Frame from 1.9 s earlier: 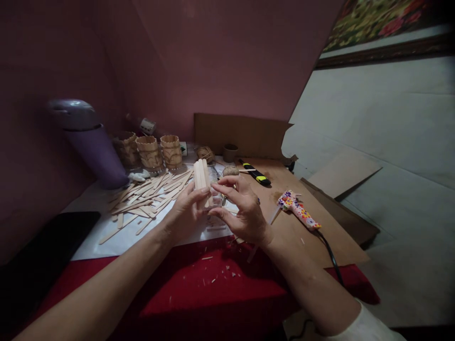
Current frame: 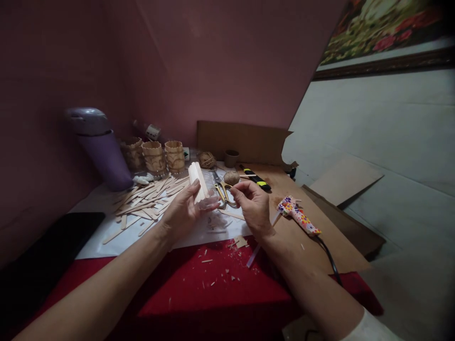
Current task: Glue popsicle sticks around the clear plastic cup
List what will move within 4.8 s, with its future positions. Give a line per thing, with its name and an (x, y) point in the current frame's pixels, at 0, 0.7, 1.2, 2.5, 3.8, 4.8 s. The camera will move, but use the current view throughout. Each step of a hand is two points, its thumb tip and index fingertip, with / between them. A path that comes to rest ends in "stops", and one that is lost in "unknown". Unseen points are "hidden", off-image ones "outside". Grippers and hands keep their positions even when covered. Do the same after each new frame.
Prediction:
left hand: (204, 180)/(210, 183) (207, 194)/(196, 172) (209, 200)/(187, 170) (213, 204)/(192, 167) (212, 202)/(194, 170) (211, 200)/(192, 169)
right hand: (229, 187)/(233, 191) (230, 194)/(227, 197) (228, 192)/(226, 196) (219, 186)/(208, 174) (215, 188)/(207, 175) (215, 188)/(205, 176)

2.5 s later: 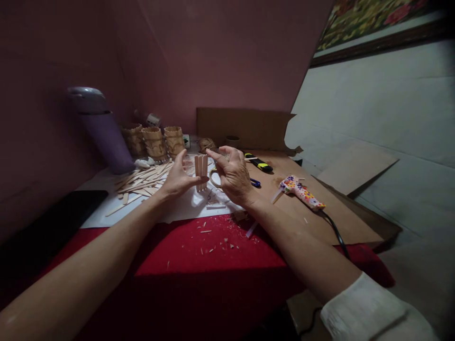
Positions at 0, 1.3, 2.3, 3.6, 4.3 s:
clear plastic cup with popsicle sticks: (200, 172) (200, 171) (199, 172) (190, 160) (197, 166)
left hand: (211, 181)/(190, 148) (210, 179)/(192, 151) (209, 178)/(190, 150) (198, 158)/(197, 155) (200, 159)/(204, 161)
right hand: (216, 163)/(205, 152) (212, 165)/(203, 152) (212, 165)/(201, 153) (219, 163)/(214, 155) (211, 173)/(206, 162)

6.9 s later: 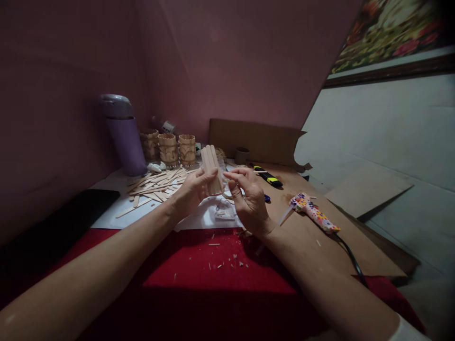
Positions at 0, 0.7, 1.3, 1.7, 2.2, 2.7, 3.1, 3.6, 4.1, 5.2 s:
right hand: (230, 181)/(221, 175) (227, 183)/(216, 176) (226, 182)/(216, 175) (226, 183)/(216, 175) (240, 172)/(230, 174) (229, 176)/(235, 185) (229, 178)/(231, 189) (219, 191)/(222, 178) (220, 191)/(219, 181) (222, 189)/(218, 184)

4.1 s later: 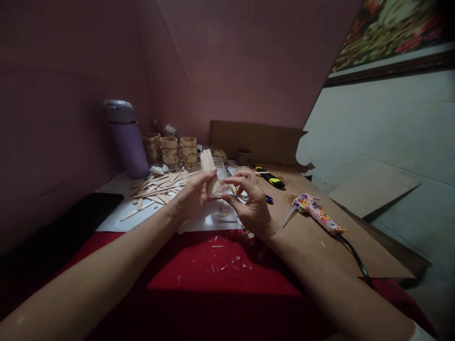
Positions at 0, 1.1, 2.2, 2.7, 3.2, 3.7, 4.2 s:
left hand: (223, 171)/(221, 175) (224, 171)/(218, 175) (218, 164)/(217, 172) (213, 163)/(216, 165) (213, 164)/(218, 165) (226, 170)/(217, 176) (226, 169)/(220, 175)
right hand: (222, 193)/(222, 183) (224, 191)/(220, 185) (231, 183)/(234, 187) (240, 174)/(243, 185) (234, 181)/(238, 189) (223, 191)/(229, 187) (224, 190)/(229, 186)

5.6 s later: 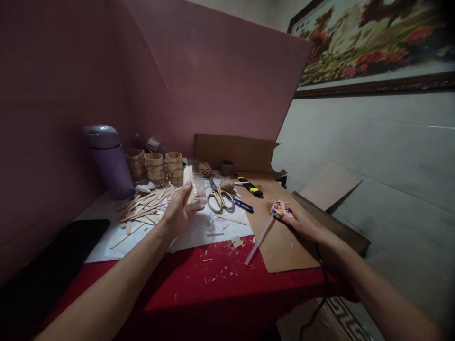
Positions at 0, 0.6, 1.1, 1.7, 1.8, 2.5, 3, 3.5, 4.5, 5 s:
clear plastic cup with popsicle sticks: (195, 189) (210, 196) (210, 198) (209, 200) (209, 199) (209, 199) (210, 200) (212, 202) stops
floral hot glue gun: (282, 211) (273, 214) (242, 217) (242, 216) (241, 215) (243, 215) (242, 214) (242, 212) (244, 208) (247, 205)
left hand: (196, 182)/(197, 185) (209, 190)/(214, 196) (214, 191)/(215, 199) (213, 192)/(217, 197) (213, 191)/(218, 197) (213, 191)/(219, 198) (214, 192)/(220, 198) (216, 193)/(222, 198) (218, 194)/(223, 201) (217, 195)/(225, 200)
right hand: (277, 213)/(280, 213) (266, 222)/(267, 238) (230, 230)/(250, 242) (231, 228)/(239, 240) (230, 227)/(235, 239) (232, 225)/(248, 240) (231, 223)/(247, 241) (231, 222)/(247, 241) (234, 216)/(245, 234) (235, 214)/(246, 233)

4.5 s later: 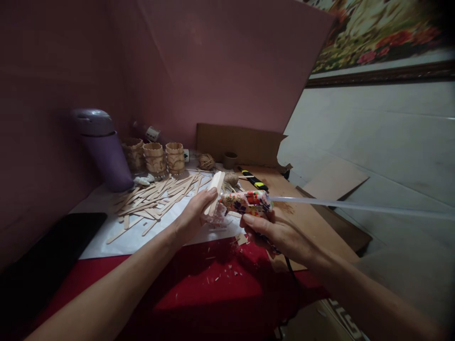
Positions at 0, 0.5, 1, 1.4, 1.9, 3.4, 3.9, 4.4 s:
floral hot glue gun: (251, 205) (254, 201) (257, 199) (259, 197) (261, 195) (263, 199) (274, 199) (302, 190)
right hand: (240, 214)/(252, 233) (242, 211)/(253, 232) (246, 206)/(252, 226) (248, 204)/(254, 223) (249, 201)/(253, 219) (250, 206)/(261, 230) (264, 207)/(254, 219) (291, 191)/(285, 198)

